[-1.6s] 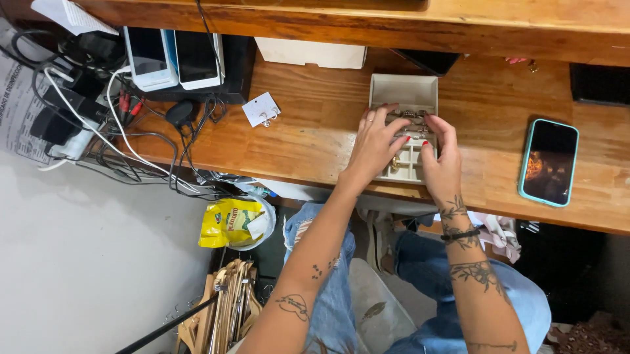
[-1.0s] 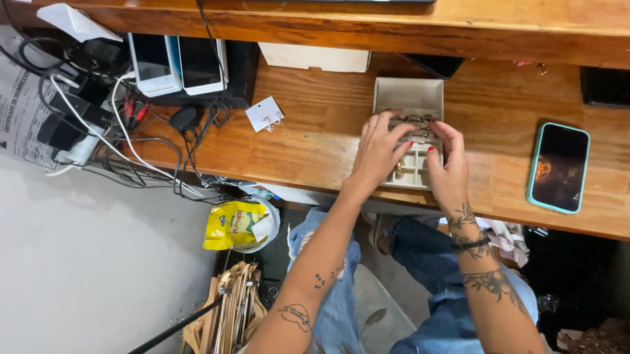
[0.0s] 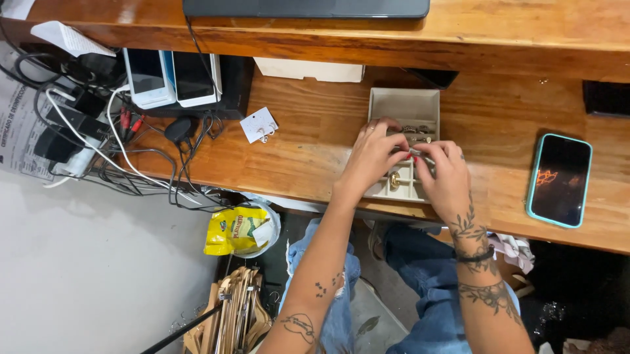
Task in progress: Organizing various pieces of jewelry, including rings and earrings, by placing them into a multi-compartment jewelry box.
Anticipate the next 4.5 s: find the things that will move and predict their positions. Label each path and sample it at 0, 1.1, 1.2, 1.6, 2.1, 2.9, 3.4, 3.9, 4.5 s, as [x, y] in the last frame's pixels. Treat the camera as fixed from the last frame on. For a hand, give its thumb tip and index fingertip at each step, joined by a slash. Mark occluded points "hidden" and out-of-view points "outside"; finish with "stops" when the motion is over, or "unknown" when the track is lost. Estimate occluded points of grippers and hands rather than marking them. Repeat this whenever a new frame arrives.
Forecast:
left hand: [405, 157]/[401, 153] [407, 142]/[406, 138] [404, 132]/[403, 128] [395, 141]/[398, 136] [402, 150]/[398, 145] [404, 145]/[401, 145] [366, 120]/[365, 117] [373, 139]/[368, 136] [378, 142]/[378, 141]
right hand: [417, 161]/[414, 149] [441, 145]/[434, 138] [438, 143]/[434, 137] [433, 148]/[431, 141] [424, 141]/[426, 140] [425, 136]/[417, 127] [417, 138]/[412, 131] [388, 145]/[387, 139] [389, 143]/[391, 141]

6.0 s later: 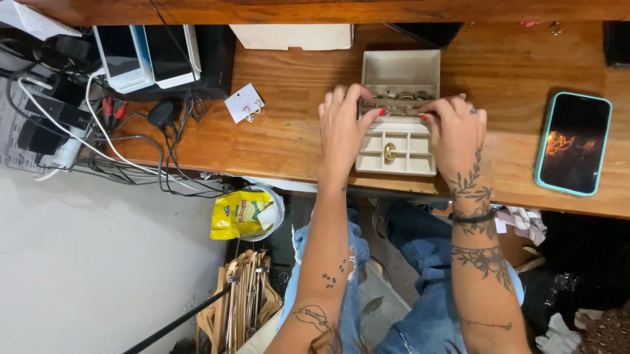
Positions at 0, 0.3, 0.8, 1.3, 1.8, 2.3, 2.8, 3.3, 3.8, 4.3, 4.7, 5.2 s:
ring with square stone: hidden [460, 108] [471, 85] stops
left hand: [381, 113]/[369, 100] [377, 115]/[375, 114] [348, 112]/[342, 110] [390, 113]/[389, 106] [389, 112]/[387, 110] [379, 99]/[373, 95] [378, 105]/[375, 100] [406, 117]/[409, 105] [347, 111]/[348, 107] [379, 110]/[378, 101] [368, 97]/[362, 92] [358, 97]/[348, 98]
right hand: [423, 115]/[421, 112] [465, 104]/[465, 102] [417, 118]/[415, 113] [402, 117]/[407, 114] [441, 102]/[440, 100] [451, 117]/[458, 106] [423, 110]/[425, 102] [414, 110]/[418, 105] [459, 99]/[460, 100] [426, 110]/[433, 99] [428, 107]/[429, 101] [449, 100]/[456, 91]

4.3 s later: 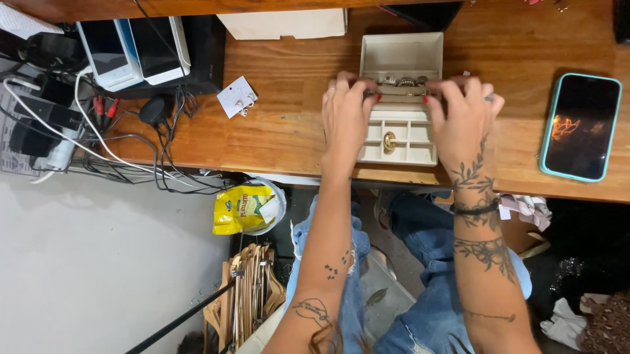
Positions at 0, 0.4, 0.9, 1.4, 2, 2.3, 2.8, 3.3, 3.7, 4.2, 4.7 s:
dark patterned band ring: [407, 81] [407, 81] [407, 81] [407, 81] [407, 81] [407, 81] [407, 81] [438, 71] [461, 63] [450, 65] [438, 67]
ornate silver ring: [389, 81] [389, 81] [389, 81] [389, 81] [389, 81] [389, 81] [389, 81] [372, 73] [361, 68] hidden hidden
left hand: [375, 99]/[375, 89] [363, 86]/[356, 81] [353, 86]/[343, 88] [386, 84]/[386, 77] [381, 83]/[391, 75] [369, 74]/[367, 67] [382, 81]/[377, 58] [395, 96]/[414, 80] [363, 79]/[364, 62] [356, 90]/[351, 72] [388, 73]/[388, 67]
right hand: [426, 98]/[432, 85] [427, 94]/[428, 88] [450, 86]/[457, 76] [410, 98]/[416, 95] [457, 88]/[466, 76] [435, 91]/[436, 82] [466, 84]/[465, 74] [415, 93]/[416, 83] [461, 78]/[468, 71] [475, 90]/[489, 78] [448, 79]/[447, 69]

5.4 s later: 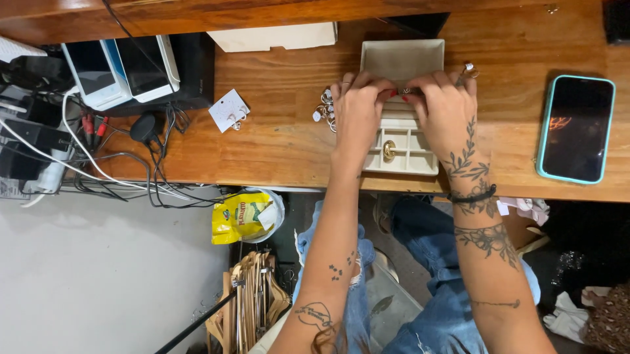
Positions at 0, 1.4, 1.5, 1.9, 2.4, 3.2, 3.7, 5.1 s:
left hand: [390, 92]/[398, 90] [338, 83]/[335, 77] [351, 77]/[352, 70] [371, 92]/[376, 84] [368, 92]/[370, 90] [318, 88]/[322, 78] [321, 93]/[317, 87] [406, 102]/[404, 98]
right hand: [406, 96]/[408, 87] [456, 87]/[459, 73] [453, 88]/[455, 73] [465, 83]/[462, 69] [429, 93]/[422, 81] [467, 109]/[466, 88] [451, 103]/[455, 85] [419, 103]/[422, 96]

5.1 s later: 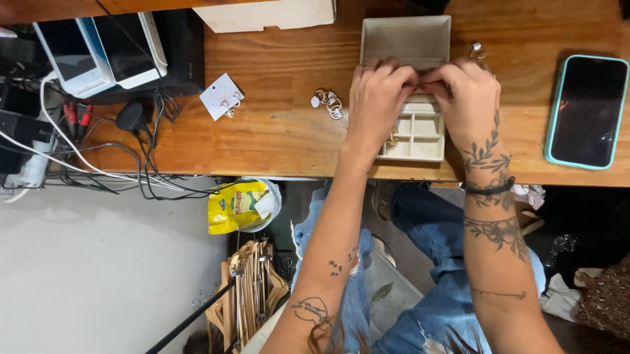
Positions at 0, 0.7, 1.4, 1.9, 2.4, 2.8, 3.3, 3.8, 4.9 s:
left hand: [413, 86]/[411, 81] [406, 85]/[411, 82] [407, 82]/[413, 81] [405, 85]/[414, 78] [362, 81]/[370, 67] [313, 81]/[314, 72] [321, 110]/[313, 90] [330, 74]/[330, 65] [362, 80]/[370, 72]
right hand: [427, 87]/[431, 80] [433, 82]/[429, 69] [434, 82]/[433, 78] [430, 82]/[428, 74] [417, 83]/[420, 82] [409, 83]/[414, 83] [501, 69]/[499, 60] [503, 84]/[498, 67] [392, 81]/[392, 72]

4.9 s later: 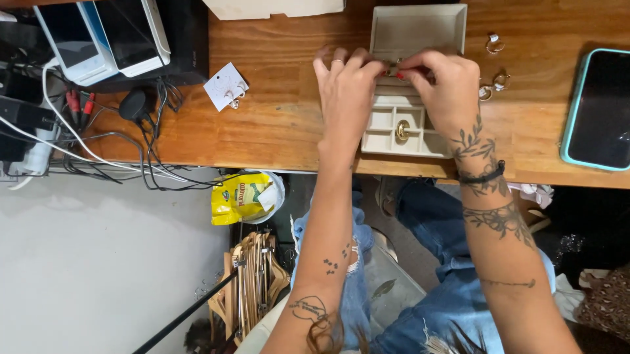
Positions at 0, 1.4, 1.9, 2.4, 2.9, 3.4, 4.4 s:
ring with square stone: [494, 43] [494, 43] [476, 59] [459, 73] [442, 88] hidden hidden
left hand: [374, 72]/[383, 64] [386, 71]/[383, 67] [342, 109]/[335, 81] [348, 109]/[347, 97] [354, 106]/[344, 101] [411, 80]/[417, 77] [392, 64]/[394, 63]
right hand: [405, 74]/[406, 65] [404, 76]/[403, 67] [500, 48]/[495, 35] [462, 75]/[455, 63] [459, 88]/[439, 80] [432, 86]/[427, 62] [438, 77]/[439, 66]

